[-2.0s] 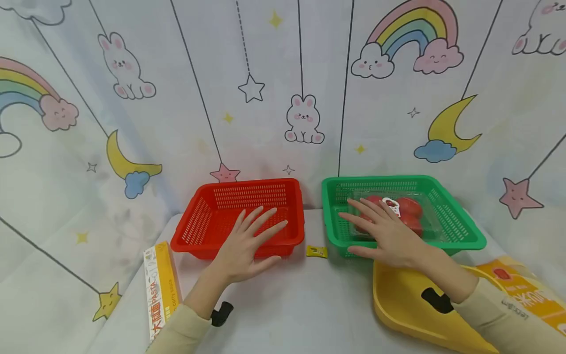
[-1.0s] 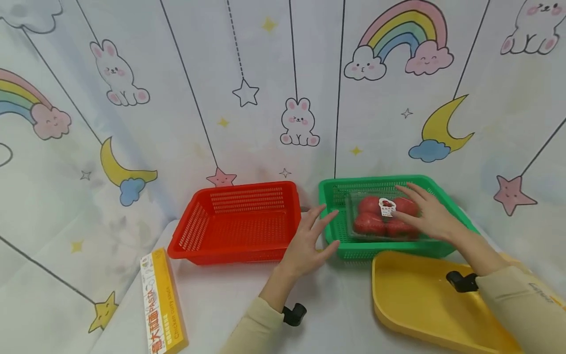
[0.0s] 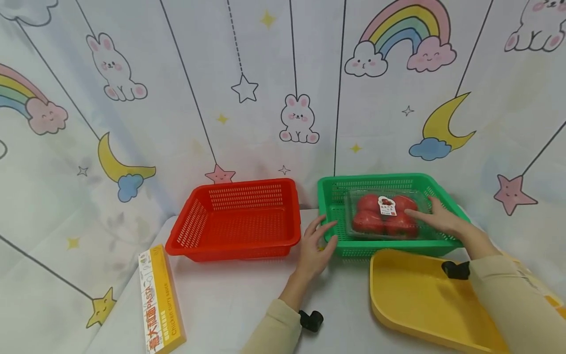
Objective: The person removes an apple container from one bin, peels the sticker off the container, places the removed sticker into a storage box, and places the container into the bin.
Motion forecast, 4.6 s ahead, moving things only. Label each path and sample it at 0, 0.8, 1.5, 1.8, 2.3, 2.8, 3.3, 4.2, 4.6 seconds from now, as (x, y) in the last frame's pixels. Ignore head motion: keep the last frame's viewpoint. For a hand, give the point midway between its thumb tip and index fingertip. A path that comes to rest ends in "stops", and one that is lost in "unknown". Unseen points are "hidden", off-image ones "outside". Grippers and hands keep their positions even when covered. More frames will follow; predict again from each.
clear plastic container of red fruit: (386, 215) (387, 215) (382, 209) (384, 204) (377, 189) (340, 199) (309, 220) (294, 282) (292, 299)
white fruit label sticker: (386, 206) (385, 206) (375, 200) (379, 193) (373, 177) (339, 188) (307, 211) (292, 270) (291, 287)
left hand: (338, 230) (337, 231) (337, 231) (336, 230) (322, 214) (285, 201) (263, 216) (243, 268) (244, 285)
right hand: (424, 203) (422, 212) (412, 205) (418, 196) (414, 186) (389, 191) (357, 209) (345, 271) (343, 290)

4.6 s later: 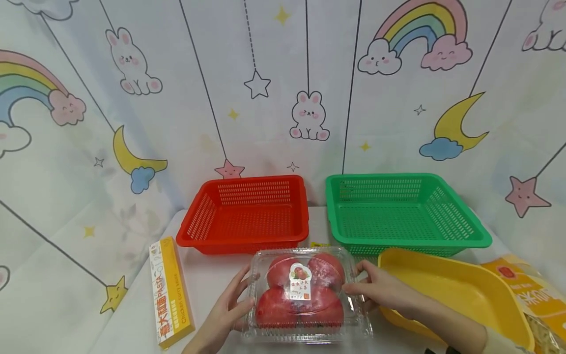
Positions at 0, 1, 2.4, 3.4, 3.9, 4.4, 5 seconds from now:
left hand: (253, 278) (260, 278) (262, 248) (274, 273) (268, 276) stops
right hand: (351, 286) (349, 285) (359, 227) (302, 261) (296, 268) (300, 275) (302, 279)

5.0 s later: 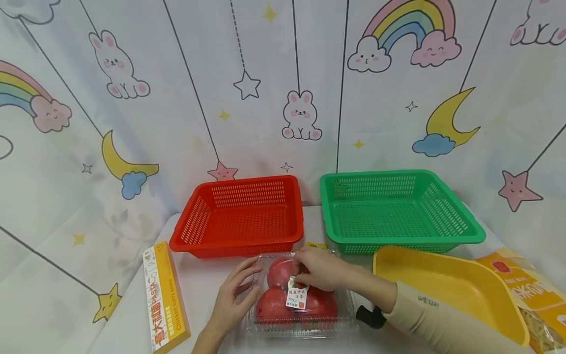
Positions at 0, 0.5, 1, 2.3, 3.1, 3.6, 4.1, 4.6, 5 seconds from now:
clear plastic container of red fruit: (297, 294) (297, 294) (297, 294) (297, 294) (297, 294) (300, 286) (299, 289) (297, 289) (296, 263)
white fruit label sticker: (296, 294) (296, 293) (316, 267) (398, 298) stops
left hand: (262, 280) (262, 279) (263, 278) (265, 274) (258, 271) (256, 276) (253, 280) (245, 278) (241, 254)
right hand: (297, 281) (297, 278) (319, 252) (398, 273) (350, 265) (343, 275) (341, 279) (342, 269) (345, 241)

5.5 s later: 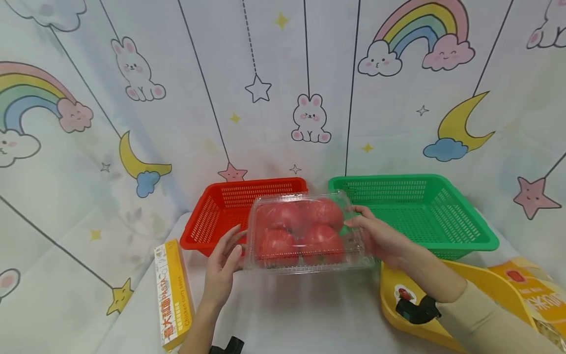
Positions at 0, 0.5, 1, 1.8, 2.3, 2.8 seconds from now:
clear plastic container of red fruit: (302, 231) (287, 205) (265, 195) (249, 203) (244, 214) hidden
left hand: (242, 238) (233, 251) (223, 249) (218, 242) (218, 242) unknown
right hand: (349, 216) (333, 193) (304, 183) (280, 192) (272, 207) unknown

